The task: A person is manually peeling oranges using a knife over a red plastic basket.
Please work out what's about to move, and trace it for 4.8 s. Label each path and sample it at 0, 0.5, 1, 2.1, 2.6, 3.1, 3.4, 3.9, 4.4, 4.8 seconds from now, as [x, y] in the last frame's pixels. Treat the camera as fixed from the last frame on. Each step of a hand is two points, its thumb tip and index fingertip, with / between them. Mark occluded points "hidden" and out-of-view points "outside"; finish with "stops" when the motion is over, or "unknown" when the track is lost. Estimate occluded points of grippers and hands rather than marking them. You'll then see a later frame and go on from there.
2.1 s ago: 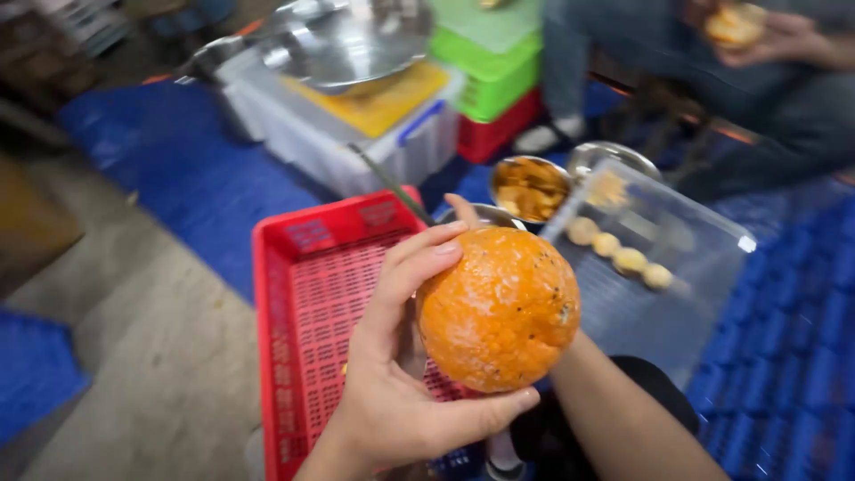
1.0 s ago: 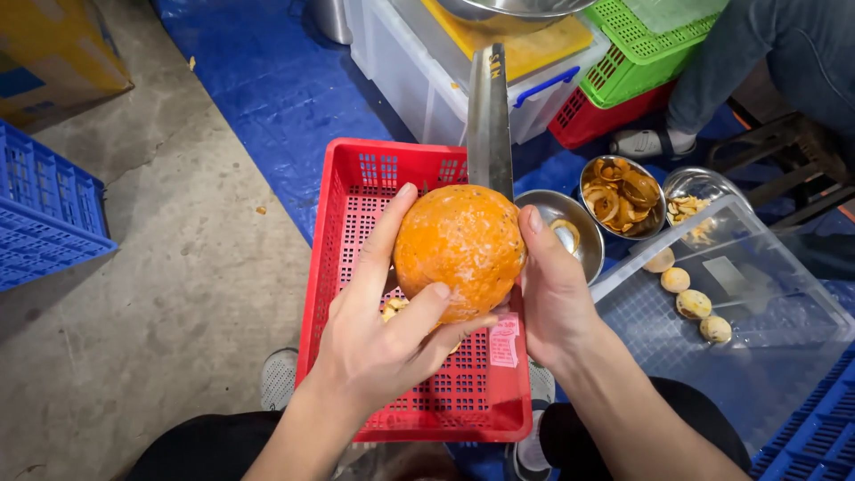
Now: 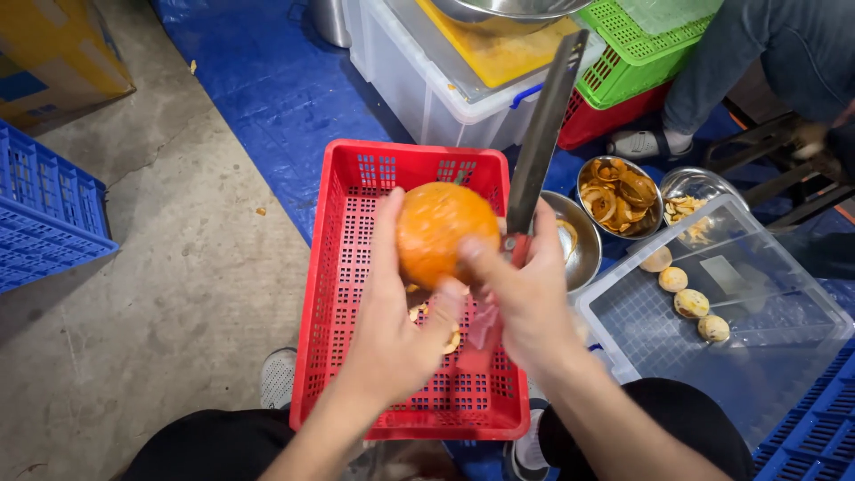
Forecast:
large orange: [448, 235] [344, 247] [397, 272] [348, 243] [340, 248] [364, 255] [363, 248] [357, 247] [360, 251] [360, 260]
knife with red handle: [524, 207] [444, 240] [462, 222] [500, 217] [564, 210] [442, 241] [412, 270] [413, 276] stops
left hand: [466, 292]/[398, 194] [340, 245]/[339, 210] [411, 254]/[402, 219] [392, 247]/[325, 202] [359, 239]/[323, 209] [354, 237]/[359, 217] [348, 229]/[347, 221] [361, 243]/[329, 217] [356, 256]/[334, 221] [338, 258]/[337, 236]
right hand: [464, 244]/[493, 198] [443, 274]/[455, 196] [430, 251]/[427, 242] [451, 241]/[456, 264] [523, 251]/[535, 244] [470, 267]/[458, 211] [436, 297]/[422, 231] [433, 303]/[420, 234] [432, 300]/[433, 226] [431, 304]/[435, 225]

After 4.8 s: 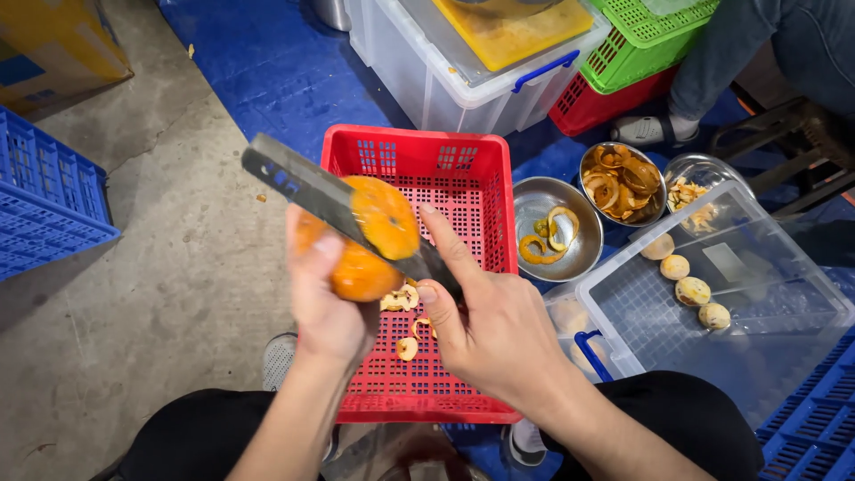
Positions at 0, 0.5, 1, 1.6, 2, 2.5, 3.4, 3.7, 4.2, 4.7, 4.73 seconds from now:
large orange: [357, 240] [368, 266] [363, 250] [377, 229] [375, 220] [370, 233] [383, 257] [382, 224] [357, 236] [377, 263] [381, 263]
knife with red handle: [414, 258] [417, 249] [463, 271] [454, 246] [443, 251] [429, 257] [437, 248] [455, 227] [439, 250] [443, 262] [446, 262]
left hand: [334, 239]/[333, 216] [321, 230]/[391, 220] [314, 217]/[389, 208] [369, 238]/[402, 220] [376, 225]/[358, 179] [364, 239]/[392, 218] [334, 207]/[400, 217] [402, 269]/[363, 200] [382, 282]/[335, 190] [348, 304]/[404, 244] [341, 294]/[405, 237]
right hand: [429, 286]/[433, 205] [440, 283]/[434, 207] [470, 254]/[463, 291] [472, 269]/[456, 206] [450, 276]/[440, 211] [445, 282]/[441, 212] [462, 276]/[440, 211] [471, 245]/[440, 206] [460, 279]/[442, 208] [467, 288]/[444, 213] [467, 285]/[442, 212]

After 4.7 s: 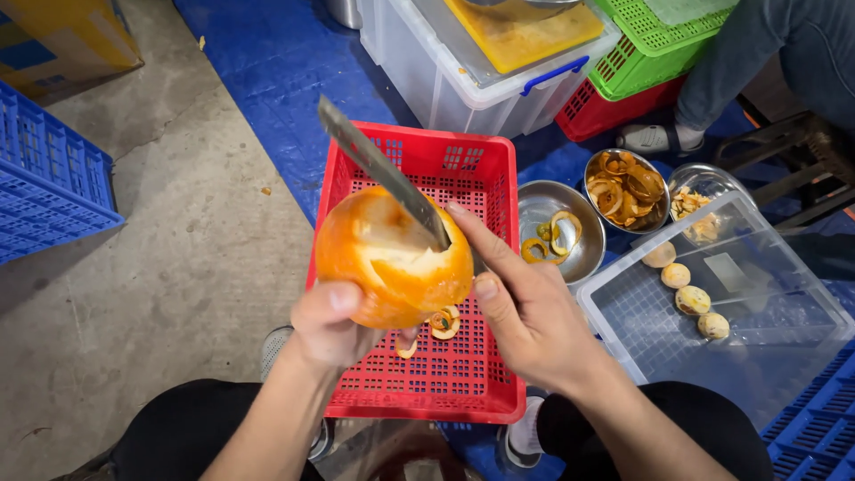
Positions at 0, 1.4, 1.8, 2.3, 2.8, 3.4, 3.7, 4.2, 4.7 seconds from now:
large orange: [393, 257] [376, 254] [376, 274] [397, 228] [388, 229] [382, 253] [379, 270] [390, 270] [405, 235]
knife with red handle: [457, 258] [445, 258] [450, 274] [461, 234] [453, 251] [454, 262] [453, 271] [459, 274] [467, 243]
left hand: [354, 284]/[416, 232] [355, 258]/[391, 229] [336, 235]/[397, 210] [365, 238]/[411, 208] [423, 285]/[354, 191] [373, 299]/[382, 218] [359, 298]/[384, 212] [348, 318]/[404, 220] [453, 292]/[364, 182]
right hand: [478, 281]/[454, 209] [469, 293]/[454, 214] [475, 306]/[457, 227] [480, 263]/[455, 203] [469, 277]/[459, 204] [474, 294]/[456, 214] [475, 310]/[450, 224] [478, 298]/[454, 216] [475, 269]/[468, 199]

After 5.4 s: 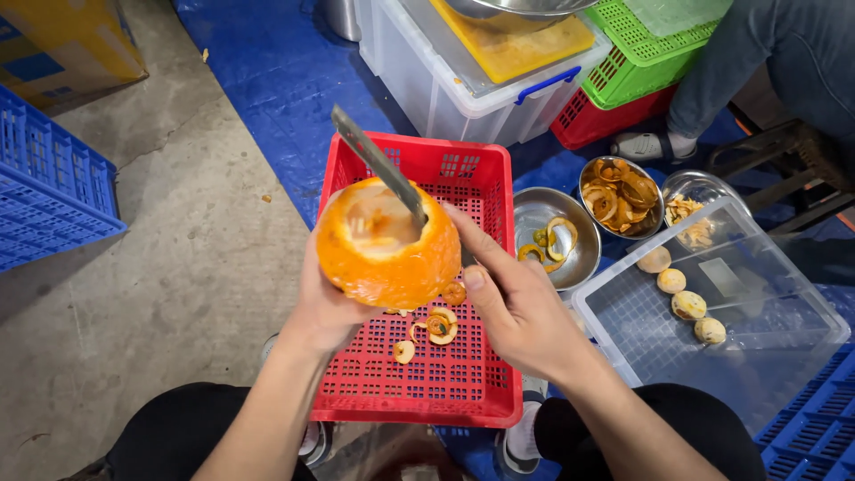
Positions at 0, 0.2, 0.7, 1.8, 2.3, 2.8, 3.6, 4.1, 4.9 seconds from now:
large orange: [387, 244] [387, 260] [413, 266] [373, 234] [366, 230] [380, 241] [386, 255] [398, 282] [412, 237]
knife with red handle: [453, 244] [461, 259] [477, 269] [452, 304] [450, 330] [448, 279] [444, 289] [446, 289] [470, 245]
left hand: [400, 300]/[380, 193] [391, 314]/[387, 201] [396, 311]/[388, 199] [355, 235]/[395, 201] [353, 226]/[354, 197] [376, 238]/[389, 209] [378, 258]/[400, 241] [375, 291]/[406, 216] [387, 210]/[426, 208]
right hand: [471, 269]/[453, 205] [483, 288]/[455, 220] [500, 289]/[466, 219] [458, 270]/[479, 341] [459, 302]/[414, 330] [462, 305]/[456, 228] [459, 312]/[461, 231] [467, 328]/[464, 237] [482, 263]/[460, 209]

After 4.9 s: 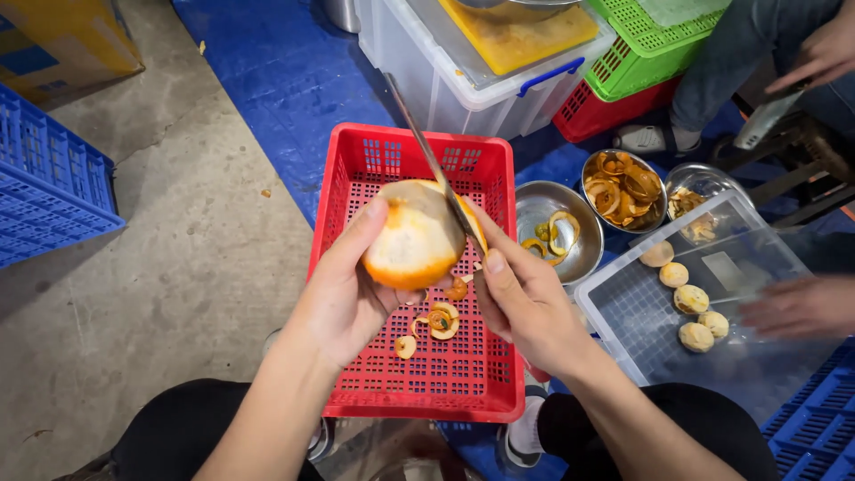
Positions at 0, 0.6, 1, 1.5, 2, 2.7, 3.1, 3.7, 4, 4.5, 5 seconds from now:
large orange: [414, 235] [393, 246] [393, 269] [390, 266] [384, 268] [417, 236] [395, 247] [384, 267] [382, 281] [394, 255] [383, 255]
knife with red handle: [474, 243] [458, 260] [468, 285] [464, 285] [461, 277] [478, 238] [455, 259] [462, 278] [463, 289] [465, 269] [464, 266]
left hand: [389, 208]/[428, 205] [380, 246]/[372, 190] [373, 280]/[394, 196] [371, 272]/[386, 197] [362, 278]/[385, 211] [375, 222]/[404, 198] [382, 242]/[381, 189] [367, 273]/[391, 201] [362, 301]/[398, 207] [382, 259]/[394, 203] [376, 259]/[400, 210]
right hand: [487, 263]/[463, 206] [472, 283]/[464, 210] [493, 316]/[461, 231] [492, 323]/[462, 234] [482, 309]/[468, 223] [498, 275]/[465, 219] [479, 292]/[464, 212] [478, 312]/[464, 227] [481, 318]/[455, 233] [480, 305]/[462, 221] [480, 296]/[461, 218]

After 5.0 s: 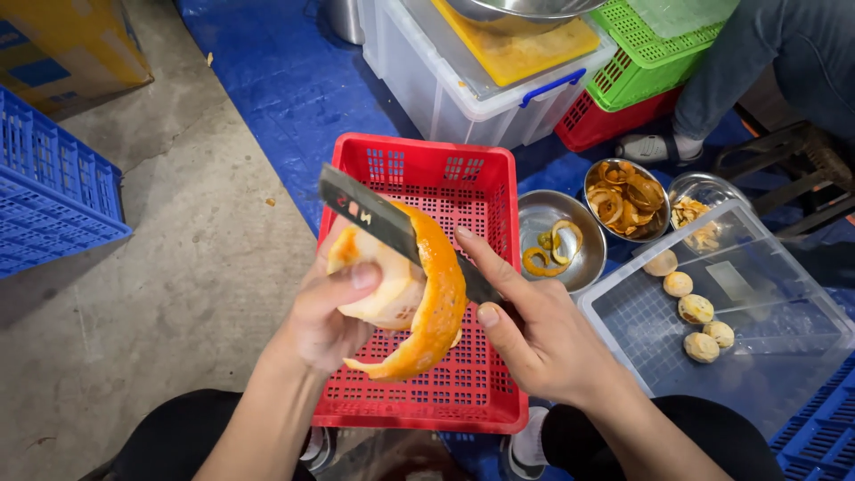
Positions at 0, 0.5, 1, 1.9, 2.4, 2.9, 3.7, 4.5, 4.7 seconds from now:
large orange: [387, 267] [407, 255] [394, 252] [390, 256] [390, 257] [389, 266] [389, 306] [371, 252] [347, 243]
knife with red handle: [468, 278] [449, 232] [445, 242] [464, 287] [450, 277] [453, 279] [462, 306] [453, 273] [438, 267]
left hand: [380, 272]/[405, 223] [405, 251]/[394, 222] [392, 231]/[391, 202] [385, 249]/[398, 203] [387, 257]/[392, 208] [387, 266]/[401, 219] [372, 325]/[419, 237] [356, 205]/[385, 219] [329, 198]/[372, 211]
right hand: [483, 308]/[465, 230] [476, 283]/[460, 216] [471, 282]/[461, 211] [485, 319]/[458, 232] [468, 313]/[460, 228] [472, 310]/[463, 228] [482, 334]/[450, 253] [531, 213]/[438, 244] [571, 196]/[453, 227]

